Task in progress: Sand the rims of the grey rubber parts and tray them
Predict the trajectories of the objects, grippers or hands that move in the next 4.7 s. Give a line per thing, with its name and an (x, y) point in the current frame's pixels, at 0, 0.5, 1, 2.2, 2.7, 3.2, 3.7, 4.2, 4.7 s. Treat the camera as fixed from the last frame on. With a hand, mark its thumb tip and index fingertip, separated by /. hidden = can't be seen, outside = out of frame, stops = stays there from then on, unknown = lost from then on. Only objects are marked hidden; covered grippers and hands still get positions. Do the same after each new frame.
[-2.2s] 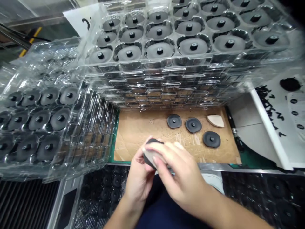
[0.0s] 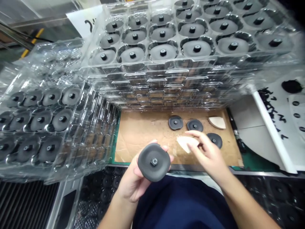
grey rubber disc part: (154, 162) (157, 161) (160, 160) (162, 173) (157, 159) (156, 160) (152, 160) (155, 148) (145, 147)
white triangular sanding pad: (187, 143) (148, 176) (175, 191) hidden (172, 150) (174, 141) (172, 154) (174, 144) (165, 140)
right hand: (188, 146)/(183, 136) (177, 180)/(157, 188) (179, 184)/(164, 179) (168, 157)/(153, 163) (172, 153)/(169, 145) (174, 151)/(167, 144) (172, 157)/(159, 154) (173, 164)/(163, 155) (166, 148)/(158, 140)

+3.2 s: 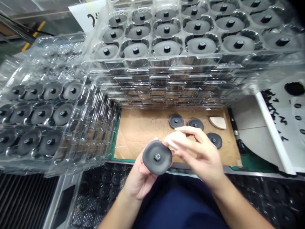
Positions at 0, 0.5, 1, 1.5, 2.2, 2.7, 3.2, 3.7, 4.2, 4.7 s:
grey rubber disc part: (157, 158) (153, 157) (157, 145) (147, 144) (158, 153) (170, 178) (195, 183) outside outside outside
white triangular sanding pad: (175, 139) (173, 152) (176, 142) (166, 138) (150, 139) stops
left hand: (145, 169)/(158, 141) (147, 165)/(157, 141) (154, 164)/(151, 132) (142, 154)/(143, 131) (168, 166)/(128, 133) (177, 196)/(150, 136) (201, 205)/(174, 142) unknown
right hand: (175, 149)/(168, 142) (173, 155)/(160, 152) (174, 162)/(165, 153) (167, 146)/(160, 138) (184, 146)/(179, 142) (177, 185)/(168, 171) (216, 211)/(206, 189) outside outside outside

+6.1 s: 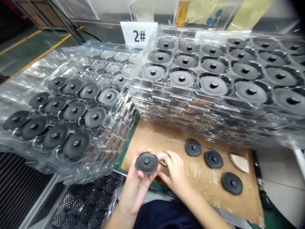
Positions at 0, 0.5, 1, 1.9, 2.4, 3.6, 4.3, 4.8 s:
white triangular sanding pad: (163, 158) (175, 149) (171, 156) (183, 169) (206, 201) (196, 215) (209, 194) (192, 177)
grey rubber disc part: (147, 163) (151, 153) (159, 158) (173, 179) (171, 168) (177, 182) (177, 180) (171, 165)
left hand: (141, 171)/(142, 152) (145, 160)/(146, 142) (156, 167)/(152, 147) (180, 188)/(167, 159) (170, 175)/(168, 154) (189, 194)/(180, 164) (186, 193)/(179, 162) (170, 170)/(168, 151)
right hand: (160, 166)/(161, 161) (171, 157)/(167, 151) (171, 169)/(162, 161) (185, 185)/(174, 175) (207, 184)/(197, 191) (191, 200)/(179, 201) (208, 203)/(193, 194) (196, 172)/(190, 169)

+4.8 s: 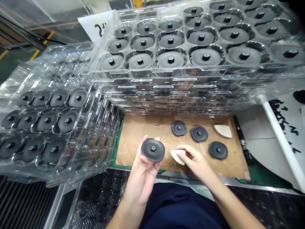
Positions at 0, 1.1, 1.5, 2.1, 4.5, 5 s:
white triangular sanding pad: (178, 156) (160, 145) (157, 171) (168, 176) (172, 150) (167, 154)
grey rubber disc part: (153, 149) (170, 158) (164, 162) (161, 159) (162, 173) (164, 171)
left hand: (143, 152)/(147, 137) (169, 164)/(168, 149) (166, 168)/(166, 146) (164, 163)/(156, 142) (162, 179)/(165, 155) (162, 178)/(166, 156)
right hand: (179, 150)/(176, 149) (168, 159)/(157, 153) (170, 169)/(158, 163) (174, 173)/(164, 165) (179, 158)/(166, 152) (169, 160)/(151, 162)

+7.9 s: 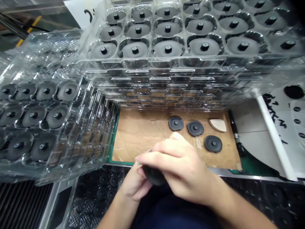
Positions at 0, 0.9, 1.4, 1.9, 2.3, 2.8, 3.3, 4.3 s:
white triangular sanding pad: hidden (153, 175) (152, 153) (166, 143) (175, 147) (173, 145) (172, 143) (160, 139)
grey rubber disc part: (155, 172) (150, 159) (160, 168) (167, 196) (162, 178) (156, 158) (150, 154) (138, 160)
left hand: (148, 170)/(160, 148) (153, 167)/(150, 143) (161, 164)/(161, 146) (166, 178)/(179, 174) (160, 175)/(173, 160) (158, 173)/(157, 145) (151, 163)/(146, 140) (128, 168)/(133, 143)
right hand: (164, 163)/(145, 164) (153, 170)/(142, 163) (170, 164)/(157, 159) (168, 147)/(157, 149) (174, 152)/(164, 147) (163, 162)/(144, 165) (168, 146)/(162, 142) (157, 138)/(151, 138)

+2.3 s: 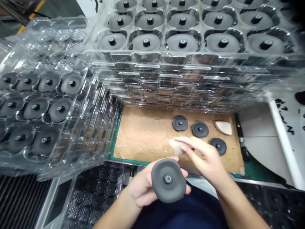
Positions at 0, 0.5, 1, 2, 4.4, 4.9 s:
white triangular sanding pad: (178, 147) (176, 145) (175, 143) (162, 138) hidden (155, 138)
grey rubber disc part: (168, 180) (162, 159) (155, 154) (142, 159) hidden hidden
grey rubber disc part: hidden hidden hidden hidden outside (282, 98)
left hand: (167, 178)/(179, 161) (165, 174)/(162, 145) (157, 164)/(151, 139) (133, 167)/(137, 142) unknown
right hand: (179, 152)/(169, 147) (173, 164)/(151, 166) (173, 146)/(166, 141) (161, 137)/(154, 137) (282, 127)/(264, 137) (269, 95)/(271, 89)

